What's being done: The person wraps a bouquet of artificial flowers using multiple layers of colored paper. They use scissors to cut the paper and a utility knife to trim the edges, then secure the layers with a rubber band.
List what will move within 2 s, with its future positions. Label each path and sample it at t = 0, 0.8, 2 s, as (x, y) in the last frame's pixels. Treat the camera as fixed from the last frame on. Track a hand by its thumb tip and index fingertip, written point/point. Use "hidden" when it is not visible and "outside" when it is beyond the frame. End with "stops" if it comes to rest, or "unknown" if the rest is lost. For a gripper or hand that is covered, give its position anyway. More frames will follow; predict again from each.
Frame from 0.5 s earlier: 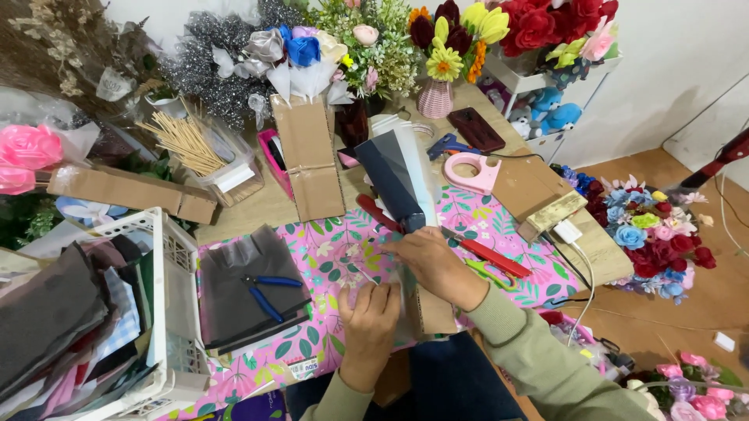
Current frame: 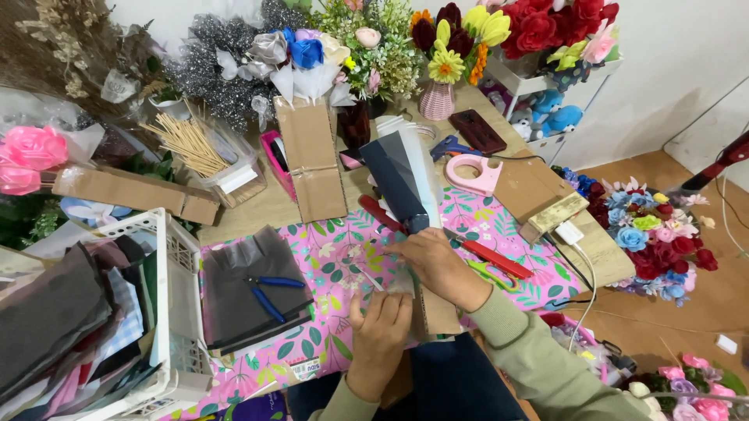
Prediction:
paper-wrapped bouquet with cardboard base: (418, 226) (438, 228) (450, 243)
translucent white wrapping sheet: (401, 292) (391, 317) (349, 329)
left hand: (400, 298)/(407, 300) (361, 319)/(361, 309) (452, 360)/(403, 304)
right hand: (401, 256)/(382, 251) (448, 249)/(433, 238) (493, 289)/(475, 255)

